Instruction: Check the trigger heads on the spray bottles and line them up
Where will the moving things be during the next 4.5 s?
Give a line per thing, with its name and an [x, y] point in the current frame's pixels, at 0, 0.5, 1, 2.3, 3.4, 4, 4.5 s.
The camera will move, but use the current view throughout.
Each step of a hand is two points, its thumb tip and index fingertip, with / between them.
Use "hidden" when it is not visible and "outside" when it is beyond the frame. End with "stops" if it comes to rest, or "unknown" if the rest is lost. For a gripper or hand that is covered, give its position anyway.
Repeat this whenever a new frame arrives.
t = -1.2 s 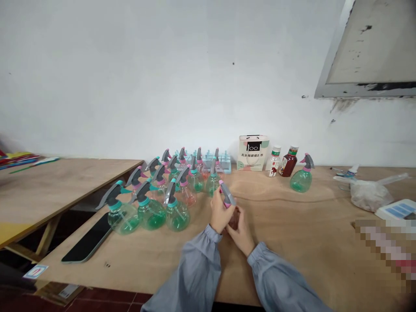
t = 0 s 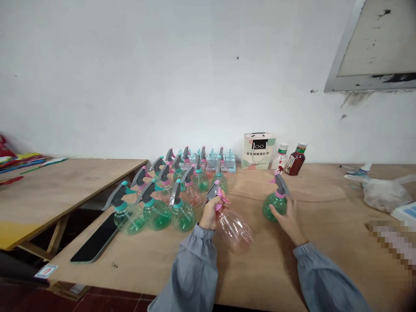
pink spray bottle: [233, 226] [233, 226] [235, 231] [214, 208] [215, 204] stops
green spray bottle with pink collar: [275, 204] [268, 209] [268, 208] [268, 210] [267, 207] [262, 212] [260, 214]
left hand: [224, 200]/[225, 198] [225, 200]/[227, 198] [229, 203]/[228, 199] [222, 189]/[215, 182] [223, 201]/[213, 189] [223, 202]/[215, 195] [223, 202]/[215, 193]
right hand: [270, 205]/[280, 196] [264, 210]/[272, 201] [264, 211]/[272, 201] [267, 203]/[274, 196] [270, 185]/[268, 184] [265, 188]/[260, 183] [265, 191]/[259, 185]

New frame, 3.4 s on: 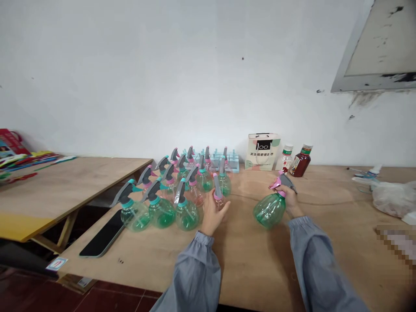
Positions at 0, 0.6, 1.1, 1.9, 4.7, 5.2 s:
green spray bottle with pink collar: [271, 208] [267, 213] [265, 214] [287, 204] [319, 181] [319, 181]
right hand: [275, 186]/[273, 185] [270, 189]/[265, 183] [269, 191]/[263, 186] [287, 183]/[285, 178] unknown

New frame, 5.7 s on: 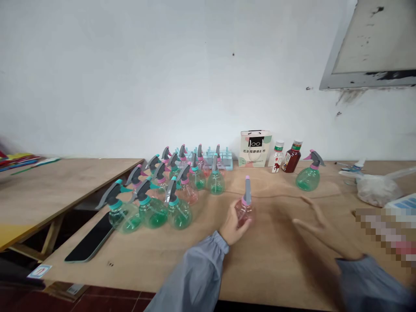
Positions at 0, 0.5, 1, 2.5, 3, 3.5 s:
green spray bottle with teal collar: [215, 179] [217, 180] [220, 189] [221, 194] stops
pink spray bottle: [245, 209] [254, 213] [251, 204] [248, 204] [248, 204] [309, 199]
left hand: [249, 221]/[240, 199] [226, 185]/[214, 175] [226, 195]/[215, 181] [228, 200]/[218, 186] stops
right hand: [282, 216]/[288, 193] [248, 194]/[248, 180] [252, 180]/[252, 182] [246, 174]/[247, 183] [251, 172]/[249, 178] [307, 179]/[312, 182]

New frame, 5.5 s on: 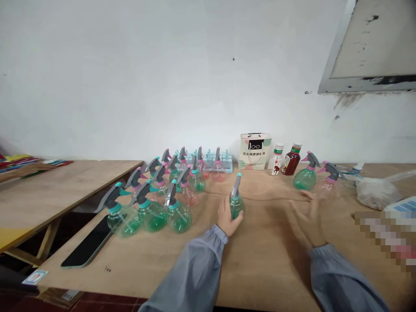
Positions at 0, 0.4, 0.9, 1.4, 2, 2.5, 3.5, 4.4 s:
green spray bottle with teal collar: [236, 205] [247, 214] [251, 215] [255, 216] [248, 224] [250, 230] [250, 228] [350, 224]
pink spray bottle: [218, 167] [218, 167] [217, 166] [224, 190] [216, 204] stops
left hand: [241, 212]/[231, 193] [251, 223]/[243, 202] [225, 167]/[213, 159] [231, 193]/[223, 184] [224, 209]/[214, 196] stops

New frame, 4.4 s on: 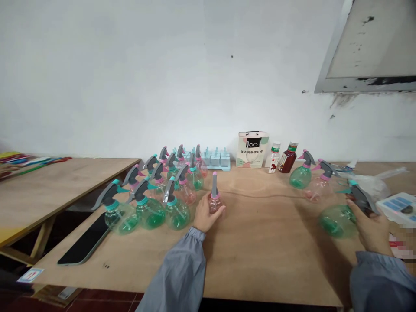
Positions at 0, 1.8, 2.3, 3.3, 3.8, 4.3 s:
green spray bottle with teal collar: [342, 218] [339, 203] stops
pink spray bottle: [214, 201] [239, 212] [241, 215] [238, 217] [240, 214] [245, 208]
green spray bottle with teal collar: [176, 212] hidden [202, 205] stops
right hand: [342, 199]/[350, 196] [232, 198]/[234, 183] [239, 192]/[236, 191] [238, 198]/[236, 194] [240, 193]/[238, 191] [247, 187]/[245, 185]

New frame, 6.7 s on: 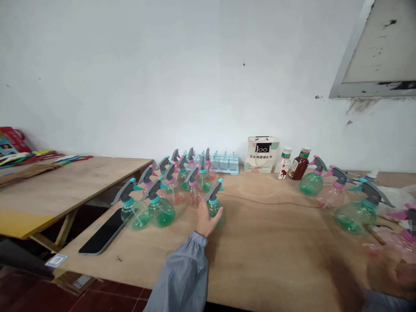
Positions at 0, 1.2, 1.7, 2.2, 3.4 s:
green spray bottle with teal collar: [214, 209] [216, 211] [218, 212] [249, 221] [252, 219]
pink spray bottle: [194, 192] [194, 192] [194, 192] [194, 192] [219, 201]
left hand: [219, 207]/[211, 197] [220, 208]/[215, 200] [223, 210]/[216, 197] [240, 229]/[240, 207] [225, 209]/[213, 193]

